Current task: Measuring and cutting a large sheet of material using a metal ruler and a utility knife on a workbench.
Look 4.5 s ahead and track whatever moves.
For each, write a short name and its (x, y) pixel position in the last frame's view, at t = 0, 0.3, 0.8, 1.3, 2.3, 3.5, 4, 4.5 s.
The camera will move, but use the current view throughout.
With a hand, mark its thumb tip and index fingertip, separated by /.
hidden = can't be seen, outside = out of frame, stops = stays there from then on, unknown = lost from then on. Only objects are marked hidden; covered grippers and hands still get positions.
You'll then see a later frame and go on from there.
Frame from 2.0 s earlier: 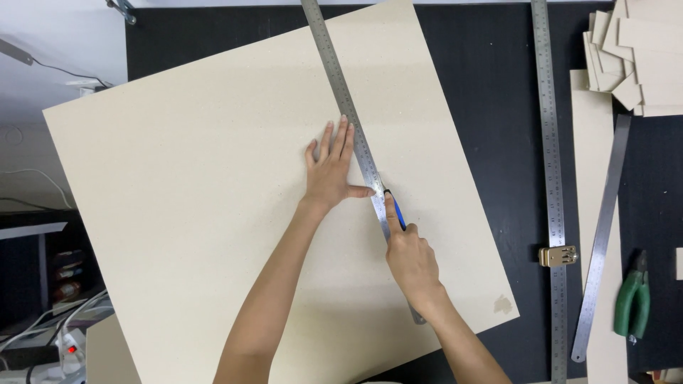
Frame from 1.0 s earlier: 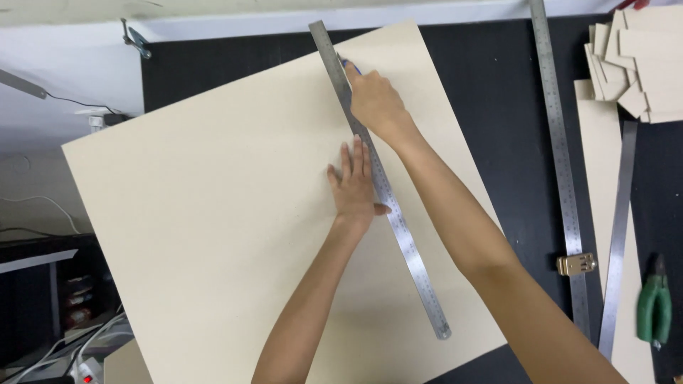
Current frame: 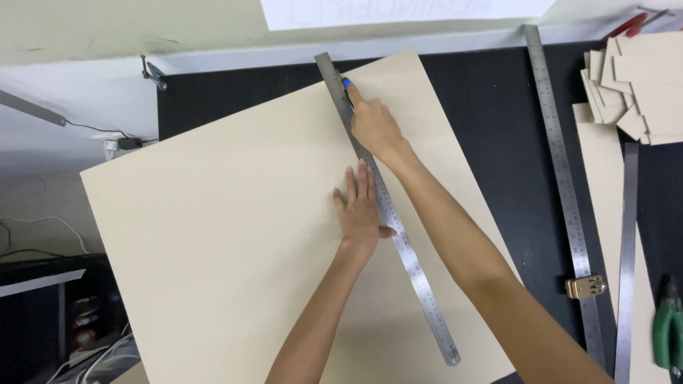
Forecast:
blue and black utility knife: (350, 93) (388, 182) (381, 122) (358, 118) (347, 95) (344, 94) (397, 197) (491, 329)
long steel ruler: (387, 209) (384, 204) (386, 208) (384, 207) (384, 205) (383, 207) (384, 205) (395, 227)
left hand: (392, 238)/(369, 174) (391, 237)/(370, 173) (392, 237)/(369, 173) (390, 237)/(369, 173) (391, 237)/(365, 170) (390, 239)/(364, 171) (389, 236)/(368, 172) (396, 255)/(378, 192)
right hand: (359, 116)/(351, 90) (403, 205)/(387, 181) (396, 155)/(386, 122) (364, 134)/(356, 116) (359, 110)/(346, 86) (359, 112)/(345, 84) (407, 216)/(398, 200) (500, 364)/(491, 321)

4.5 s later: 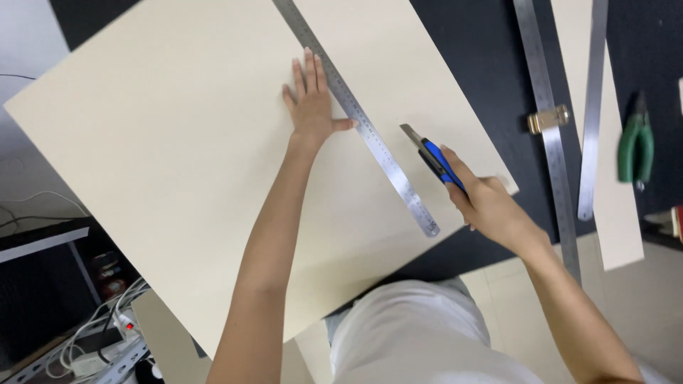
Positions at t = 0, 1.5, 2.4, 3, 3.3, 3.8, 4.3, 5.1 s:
blue and black utility knife: (440, 163) (456, 247) (459, 240) (378, 125) (400, 159) (472, 244) (414, 177) (377, 127)
long steel ruler: (345, 97) (382, 157) (381, 155) (379, 152) (379, 154) (380, 155) (384, 158) (385, 164)
left hand: (353, 128)/(317, 60) (406, 203)/(368, 139) (402, 203)/(369, 140) (403, 202)/(368, 139) (398, 203)/(367, 139) (403, 201)/(365, 137) stops
right hand: (450, 191)/(440, 157) (468, 279)/(449, 243) (478, 269)/(455, 239) (390, 150)/(379, 121) (412, 186)/(395, 158) (492, 268)/(469, 235) (435, 208)/(409, 172) (392, 148)/(378, 119)

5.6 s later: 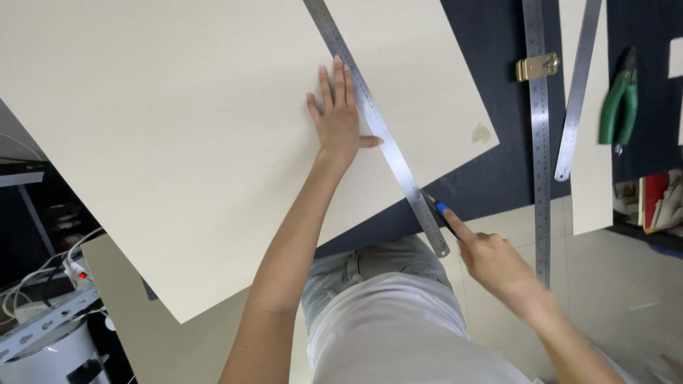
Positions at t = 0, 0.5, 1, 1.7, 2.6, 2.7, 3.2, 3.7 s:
blue and black utility knife: (447, 218) (371, 79) (456, 238) (375, 87) (371, 47) (360, 51) (382, 100) (474, 188)
long steel ruler: (366, 105) (365, 106) (365, 107) (362, 95) stops
right hand: (466, 240)/(446, 204) (398, 116)/(376, 77) (483, 262)/(454, 222) (390, 122)/(374, 89) (386, 81)/(376, 42) (375, 79)/(362, 42) (394, 132)/(378, 97) (480, 209)/(470, 187)

